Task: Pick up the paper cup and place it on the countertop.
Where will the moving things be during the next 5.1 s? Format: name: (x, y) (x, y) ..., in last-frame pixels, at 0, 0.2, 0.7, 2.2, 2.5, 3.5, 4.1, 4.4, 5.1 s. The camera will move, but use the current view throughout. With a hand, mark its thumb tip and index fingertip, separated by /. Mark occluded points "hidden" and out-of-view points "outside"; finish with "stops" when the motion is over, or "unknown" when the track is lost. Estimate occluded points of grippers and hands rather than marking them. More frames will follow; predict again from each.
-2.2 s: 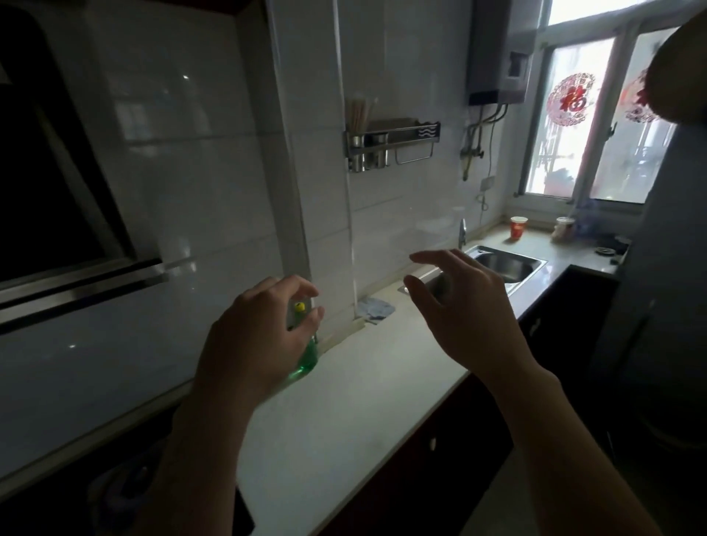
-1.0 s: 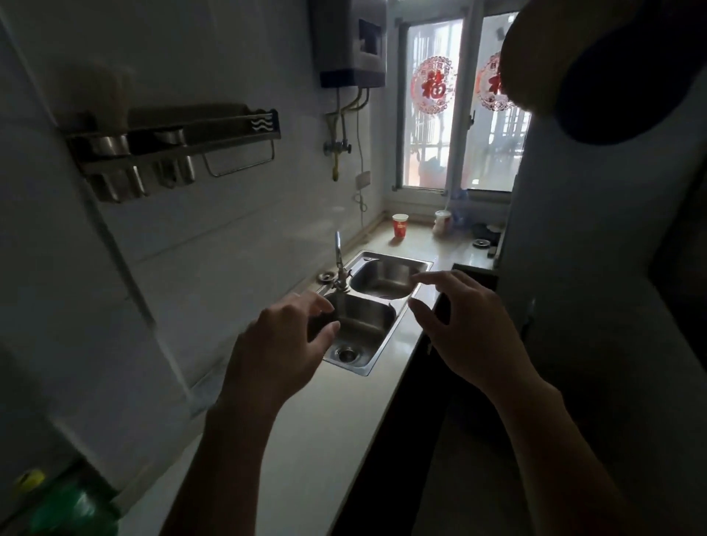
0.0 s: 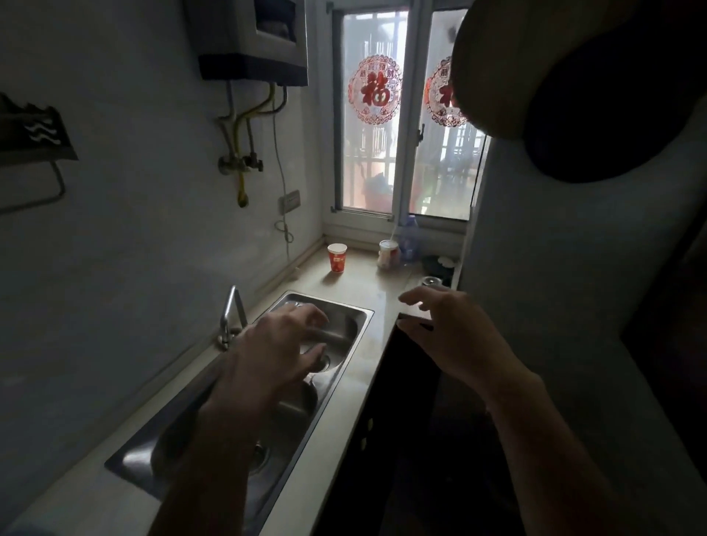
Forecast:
red paper cup: (337, 257) (337, 257) (337, 257) (337, 257) (337, 257) (338, 253) (331, 248) (311, 253) (216, 419)
left hand: (328, 350)/(329, 323) (344, 329)/(340, 313) (407, 281)/(395, 272) (304, 241)/(300, 240) (323, 252)/(320, 252) (329, 264)/(323, 256) (337, 255)/(319, 240) (323, 258)/(300, 245) (260, 430)/(212, 444)
right hand: (399, 327)/(397, 300) (390, 328)/(389, 304) (432, 276)/(431, 264) (318, 237)/(314, 233) (336, 247)/(335, 244) (335, 257)/(339, 248) (330, 250)/(330, 243) (313, 263)/(309, 248) (251, 429)/(190, 404)

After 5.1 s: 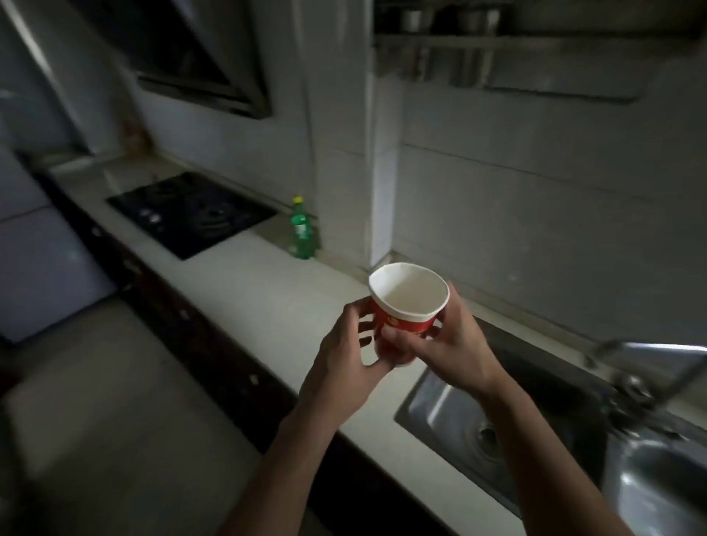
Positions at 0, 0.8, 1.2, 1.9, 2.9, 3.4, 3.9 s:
red paper cup: (405, 308) (316, 263) (268, 257) (183, 236) (245, 219) (239, 231) (244, 232)
left hand: (403, 355)/(378, 305) (318, 299)/(298, 266) (275, 289)/(258, 260) (186, 263)/(182, 237) (239, 238)/(246, 218) (234, 246)/(247, 228) (240, 249)/(249, 232)
right hand: (387, 332)/(411, 281) (299, 277)/(322, 248) (253, 270)/(278, 243) (169, 247)/(203, 229) (235, 231)/(259, 220) (223, 236)/(249, 230) (224, 233)/(256, 231)

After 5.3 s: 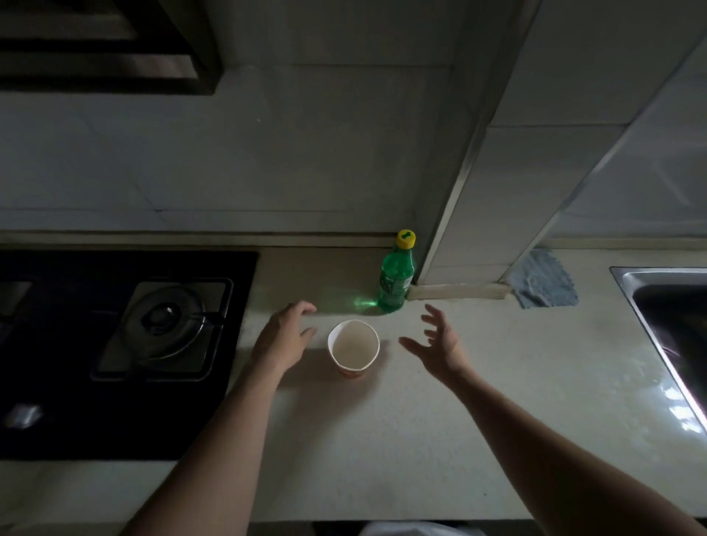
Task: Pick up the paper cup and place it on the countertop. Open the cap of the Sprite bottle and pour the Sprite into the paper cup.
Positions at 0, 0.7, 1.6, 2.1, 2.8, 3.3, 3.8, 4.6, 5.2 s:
green Sprite bottle: (395, 276) (396, 275) (434, 331) (455, 368) (479, 433) (420, 414) (405, 434) (409, 388) (409, 394)
yellow bottle cap: (405, 239) (406, 240) (422, 282) (443, 340) (494, 438) (388, 444) (351, 461) (380, 400) (386, 404)
left hand: (311, 330)/(312, 310) (396, 277)/(391, 243) (426, 315)/(425, 287) (447, 342)/(442, 323) (484, 422)/(465, 425) (390, 424)/(381, 435) (351, 451)/(352, 428) (360, 390)/(368, 390) (386, 400)/(372, 391)
right hand: (399, 342)/(425, 307) (383, 287)/(400, 263) (417, 347)/(432, 306) (439, 396)/(444, 340) (470, 473)/(463, 402) (416, 446)/(418, 392) (388, 479)/(394, 402) (406, 422)/(406, 360) (406, 427)/(401, 361)

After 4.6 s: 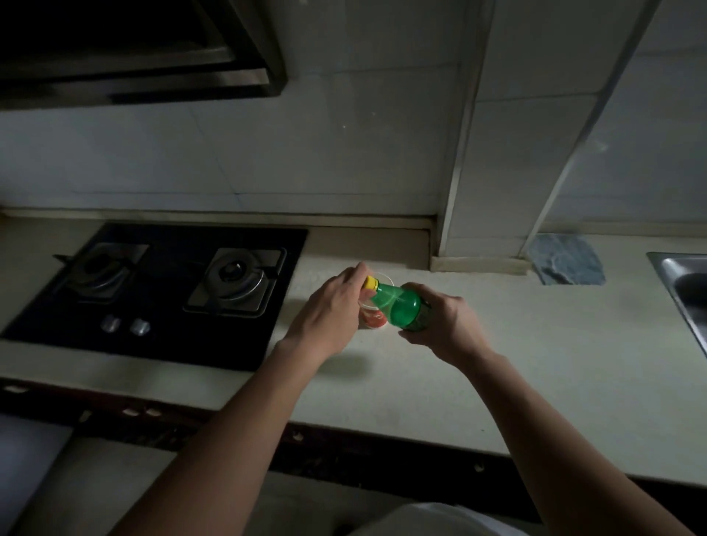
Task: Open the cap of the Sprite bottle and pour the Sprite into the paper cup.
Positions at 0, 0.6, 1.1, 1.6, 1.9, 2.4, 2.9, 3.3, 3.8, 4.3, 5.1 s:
green Sprite bottle: (408, 309) (410, 317) (403, 312) (402, 318) (402, 317) (399, 321) (387, 325) (395, 315) (392, 317) (389, 311) (391, 310)
yellow bottle cap: (370, 284) (369, 292) (364, 284) (362, 289) (366, 289) (361, 289) (357, 285) (354, 282) (358, 274) stops
left hand: (362, 290)/(366, 286) (380, 298)/(371, 292) (367, 292)/(360, 286) (367, 301)/(360, 287) (364, 294)/(366, 281) (366, 289)/(353, 286) (361, 277)/(358, 280) (358, 298)/(376, 265) (356, 286)/(358, 272) (358, 280)/(369, 257) (352, 288)/(371, 268)
right hand: (402, 333)/(405, 284) (403, 339)/(403, 289) (393, 333)/(396, 284) (392, 338)/(397, 288) (395, 337)/(397, 288) (388, 343)/(392, 293) (377, 341)/(378, 292) (385, 336)/(386, 287) (382, 333)/(382, 291) (375, 331)/(382, 282) (379, 332)/(384, 284)

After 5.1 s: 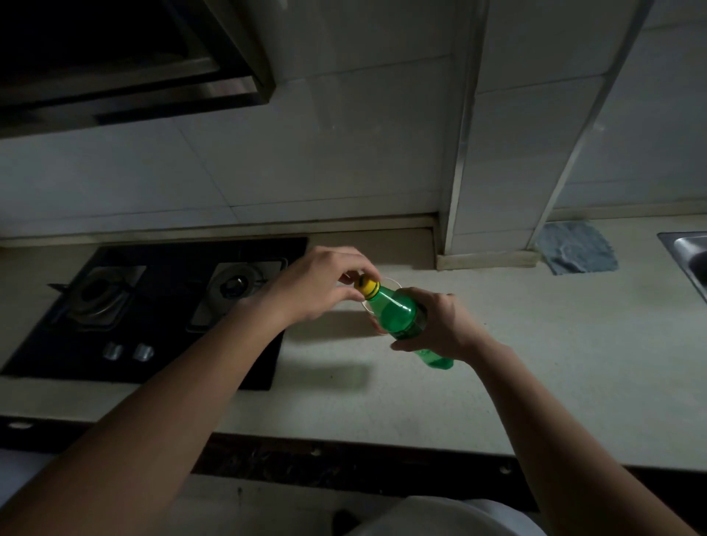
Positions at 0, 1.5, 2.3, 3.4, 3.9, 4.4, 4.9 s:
green Sprite bottle: (404, 318) (403, 314) (404, 310) (407, 311) (434, 305) (434, 305) (445, 288)
yellow bottle cap: (367, 285) (363, 275) (367, 269) (369, 268) (344, 266) (340, 275) (343, 257)
left hand: (363, 300)/(382, 277) (374, 297)/(380, 257) (369, 280)/(371, 258) (377, 274)/(369, 266) (348, 275)/(352, 258) (345, 282)/(346, 268) (347, 265)/(350, 248)
right hand: (394, 342)/(395, 291) (390, 337)/(394, 286) (392, 333)/(394, 280) (394, 334)/(398, 283) (424, 328)/(423, 275) (424, 326)/(423, 274) (441, 312)/(433, 262)

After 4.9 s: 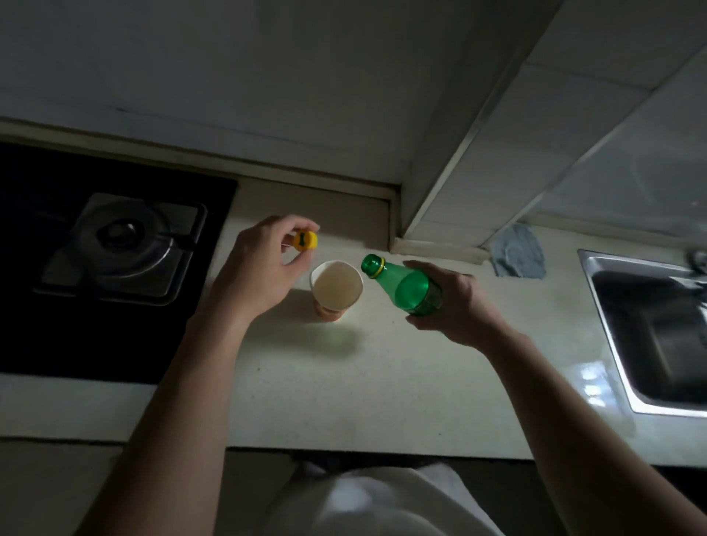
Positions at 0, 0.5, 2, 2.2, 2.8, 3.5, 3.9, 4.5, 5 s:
green Sprite bottle: (419, 293) (425, 295) (450, 276) (455, 279) (455, 282) (456, 280) (452, 279) (456, 278) (457, 276)
yellow bottle cap: (306, 240) (311, 245) (310, 258) (312, 258) (312, 257) (310, 256) (306, 257) stops
left hand: (310, 250)/(317, 229) (317, 254)/(320, 233) (318, 268)/(322, 244) (320, 268)/(324, 245) (318, 267)/(324, 245) (317, 266)/(321, 243) (316, 266)/(319, 245) (311, 266)/(315, 246) (310, 264)/(313, 245)
right hand: (410, 319)/(410, 259) (423, 317)/(414, 261) (448, 301)/(440, 244) (453, 303)/(445, 247) (451, 305)/(443, 248) (453, 303)/(444, 248) stops

